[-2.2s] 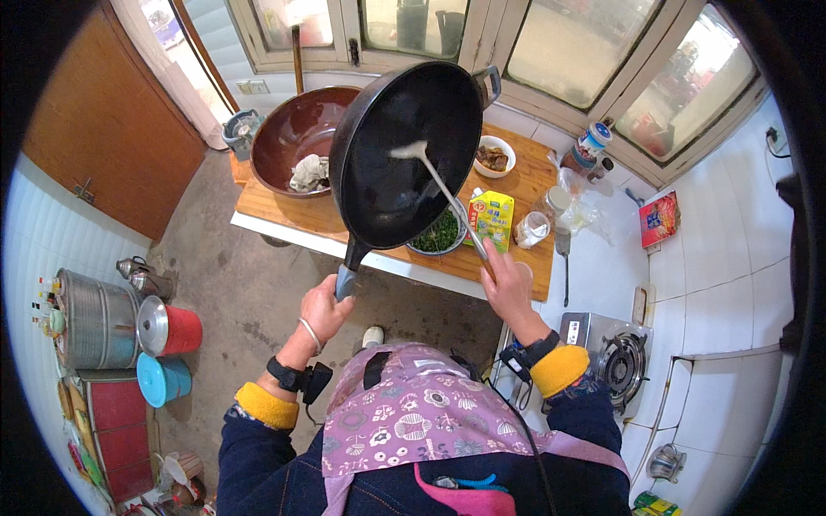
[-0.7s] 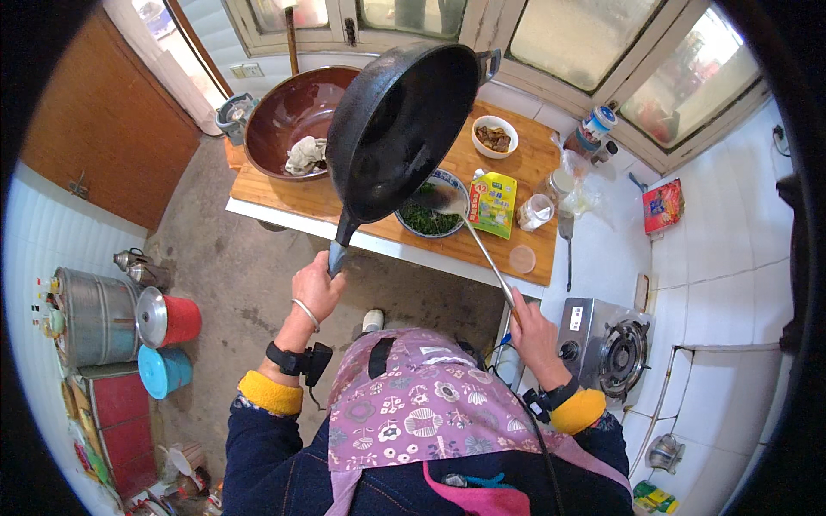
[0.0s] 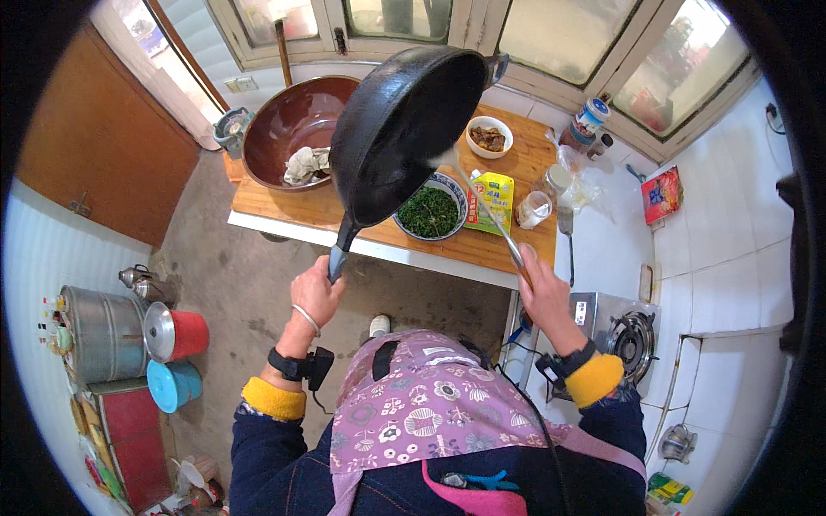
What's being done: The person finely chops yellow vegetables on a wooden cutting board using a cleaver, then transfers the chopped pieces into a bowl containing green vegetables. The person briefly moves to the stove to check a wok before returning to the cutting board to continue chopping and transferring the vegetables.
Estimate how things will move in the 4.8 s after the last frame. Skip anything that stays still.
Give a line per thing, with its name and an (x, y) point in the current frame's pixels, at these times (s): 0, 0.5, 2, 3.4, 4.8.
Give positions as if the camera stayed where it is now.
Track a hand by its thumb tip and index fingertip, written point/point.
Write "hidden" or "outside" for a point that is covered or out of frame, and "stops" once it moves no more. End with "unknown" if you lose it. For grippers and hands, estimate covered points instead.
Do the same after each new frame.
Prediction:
black wok with grey handle: (407, 134) (401, 123) (388, 125) (396, 128) (386, 114)
metal spatula with wooden handle: (487, 212) (474, 196) (494, 242) (480, 257) (475, 259)
left hand: (341, 278)/(329, 271) (347, 278)/(335, 269) (348, 277)/(336, 272) (344, 265)/(333, 256) (344, 251)/(342, 247)
right hand: (522, 277)/(522, 245) (510, 260)/(506, 229) (509, 314)/(516, 286) (522, 325)/(518, 289) (460, 336)/(478, 312)

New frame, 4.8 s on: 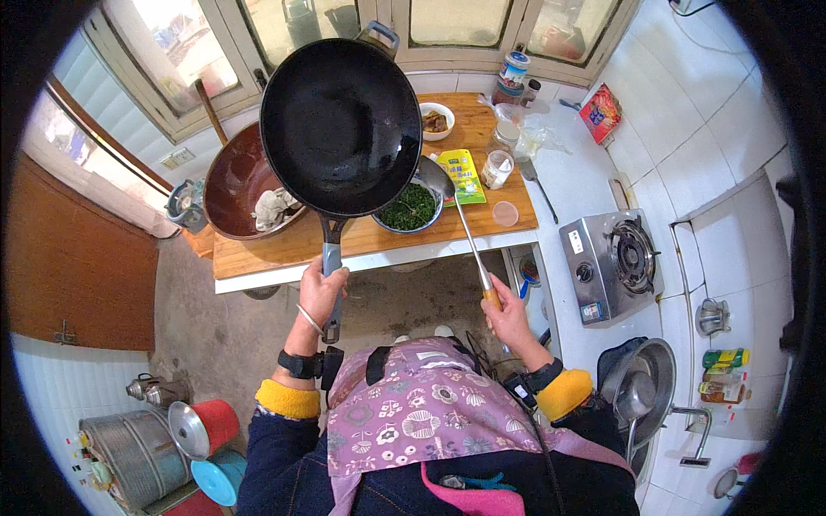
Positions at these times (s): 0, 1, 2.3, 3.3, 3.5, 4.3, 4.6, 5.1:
black wok with grey handle: (341, 126) (548, 152) (667, 242) (665, 234) (648, 226) stops
metal spatula with wooden handle: (466, 230) (631, 250) (675, 285) (664, 285) (664, 285) (664, 285) (664, 285) hidden
blue and white bowl of chopped greens: (408, 205) (408, 205) (408, 205) (408, 205) (408, 205) (405, 202) (406, 206) (390, 217)
small metal spoon: hidden hidden hidden hidden (441, 220) (417, 215) (411, 200) (402, 217)
left hand: (345, 269)/(341, 268) (470, 267)/(467, 267) (601, 263)/(594, 263) (570, 234)/(568, 220) (527, 255)/(529, 250) (400, 229)/(409, 226) (403, 240)/(406, 229) (380, 247)/(390, 241)
right hand: (482, 305)/(488, 277) (618, 332)/(621, 305) (672, 317)/(670, 311) (706, 326)/(709, 321) (724, 322)/(714, 321) (429, 238)/(436, 230) (443, 219)/(443, 221) (439, 238)/(426, 231)

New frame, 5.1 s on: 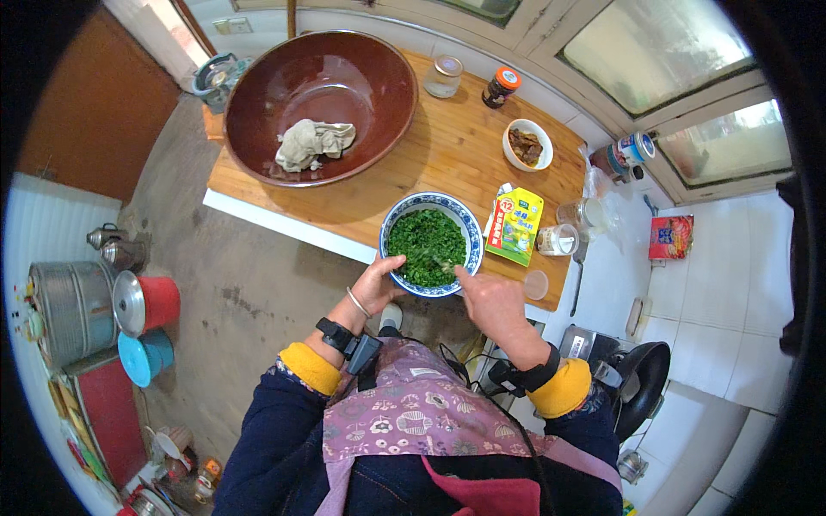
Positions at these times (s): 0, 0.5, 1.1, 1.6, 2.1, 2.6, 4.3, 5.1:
blue and white bowl of chopped greens: (431, 244) (359, 288) (202, 366) (145, 409) (111, 407) (106, 431) (84, 447) (81, 452)
small metal spoon: (447, 266) (368, 283) (208, 327) (159, 397) (114, 378) (118, 413) (89, 436) (85, 442)
left hand: (401, 257)/(414, 251) (338, 280)/(356, 263) (223, 345)/(242, 322) (173, 390)/(183, 368) (141, 399)/(148, 378) (135, 424)/(136, 405) (104, 445)/(104, 433) (97, 448)/(96, 437)
right hand: (467, 291)/(458, 275) (411, 284)/(397, 273) (258, 317)/(243, 310) (182, 374)/(173, 374) (122, 351)/(120, 359) (118, 388)/(118, 391) (89, 423)/(90, 424) (84, 430)/(85, 432)

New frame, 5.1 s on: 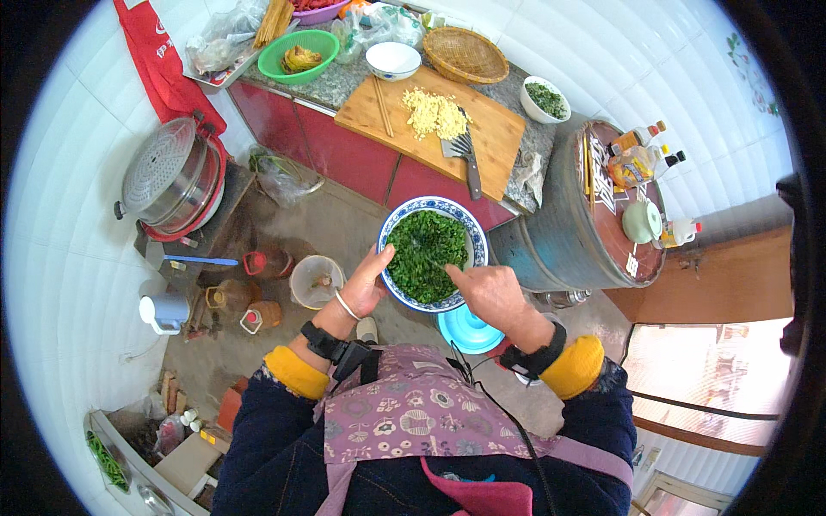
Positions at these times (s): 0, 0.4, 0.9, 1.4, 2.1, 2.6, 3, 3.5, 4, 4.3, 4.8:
blue and white bowl of chopped greens: (432, 254) (429, 231) (462, 164) (481, 146) (480, 143) (477, 139) (481, 143) (487, 145) (485, 143) (490, 152) (490, 153)
small metal spoon: (440, 264) (432, 228) (487, 163) (507, 140) (499, 143) (517, 149) (498, 167) (506, 145) (500, 162) (514, 148) (499, 152)
left hand: (385, 245)/(406, 241) (388, 215)/(401, 213) (424, 148)/(438, 154) (448, 127)/(461, 139) (448, 118)/(461, 134) (449, 118)/(460, 134) (454, 125)/(458, 137) (453, 121)/(468, 135) (453, 118)/(467, 135) (457, 126)/(469, 141) (458, 127)/(470, 141)
right hand: (469, 280)/(458, 267) (468, 239)/(452, 226) (510, 179)/(508, 171) (521, 157)/(519, 155) (517, 162)/(514, 157) (529, 166)/(527, 166) (506, 166)/(501, 170) (523, 167)/(520, 159) (519, 178)/(517, 173) (526, 170)/(522, 159) (516, 173)/(509, 157)

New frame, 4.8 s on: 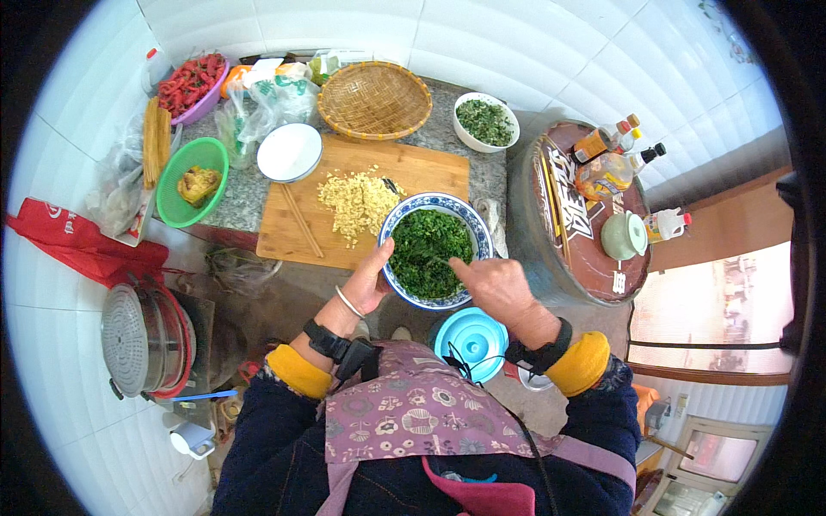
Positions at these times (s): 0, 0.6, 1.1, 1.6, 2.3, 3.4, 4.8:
blue and white bowl of chopped greens: (435, 250) (432, 258) (428, 264) (424, 255) (419, 245) (446, 178) (452, 171)
small metal spoon: (444, 261) (424, 274) (445, 257) (446, 242) (460, 264) (486, 194) (491, 190)
cleaver with black striped blade: (391, 186) (391, 186) (391, 186) (391, 186) (391, 186) (391, 186) (394, 231)
left hand: (388, 238)/(409, 236) (383, 244)/(406, 242) (382, 248)/(403, 248) (377, 241)/(399, 243) (380, 238)/(396, 236) (426, 192)/(429, 185) (355, 265)/(339, 238)
right hand: (469, 281)/(457, 264) (460, 289)/(449, 276) (473, 267)/(466, 259) (475, 258)/(464, 249) (477, 268)/(477, 269) (506, 222)/(508, 202) (409, 276)/(413, 254)

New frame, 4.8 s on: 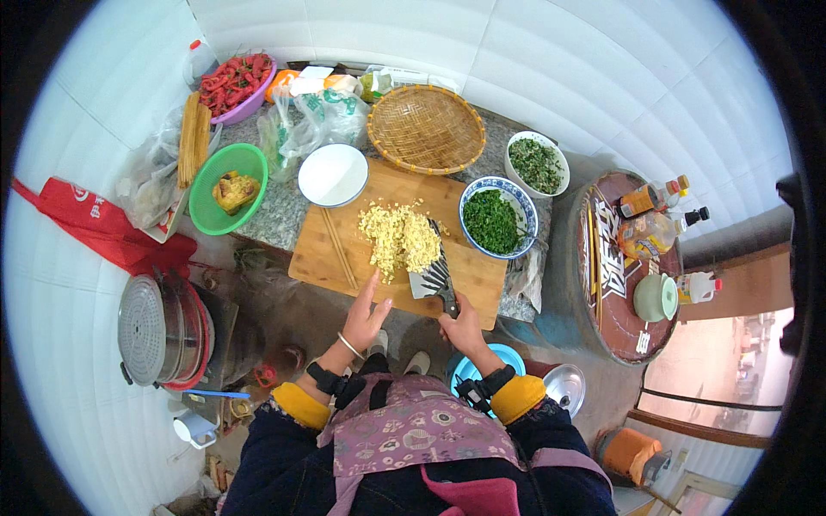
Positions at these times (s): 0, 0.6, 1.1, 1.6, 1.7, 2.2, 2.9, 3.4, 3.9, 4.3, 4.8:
cleaver with black striped blade: (432, 271) (477, 270) (534, 252) (544, 262) (545, 264) (547, 292) (464, 301) (405, 279) (443, 283) (523, 261) (544, 266)
chopped yellow vegetable pieces: (407, 240) (463, 235) (509, 224) (504, 219) (497, 214) (497, 207) (491, 213) (491, 213) (491, 213) (496, 219) (500, 211)
left hand: (389, 301)/(376, 270) (447, 355)/(473, 299) (513, 318)/(538, 269) (518, 274)/(527, 231) (515, 267)/(522, 225) (504, 227)/(514, 205) (384, 263)/(369, 240) (398, 253)/(381, 229) (418, 253)/(403, 217) (510, 302)/(524, 256) (516, 265)/(523, 230)
right hand: (441, 316)/(447, 293) (477, 339)/(492, 309) (525, 310)/(530, 288) (541, 312)/(545, 286) (546, 319)/(549, 292) (549, 367)/(558, 345) (464, 364)/(480, 348) (414, 336)/(431, 313) (450, 344)/(461, 321) (519, 319)/(526, 299) (539, 321)/(544, 302)

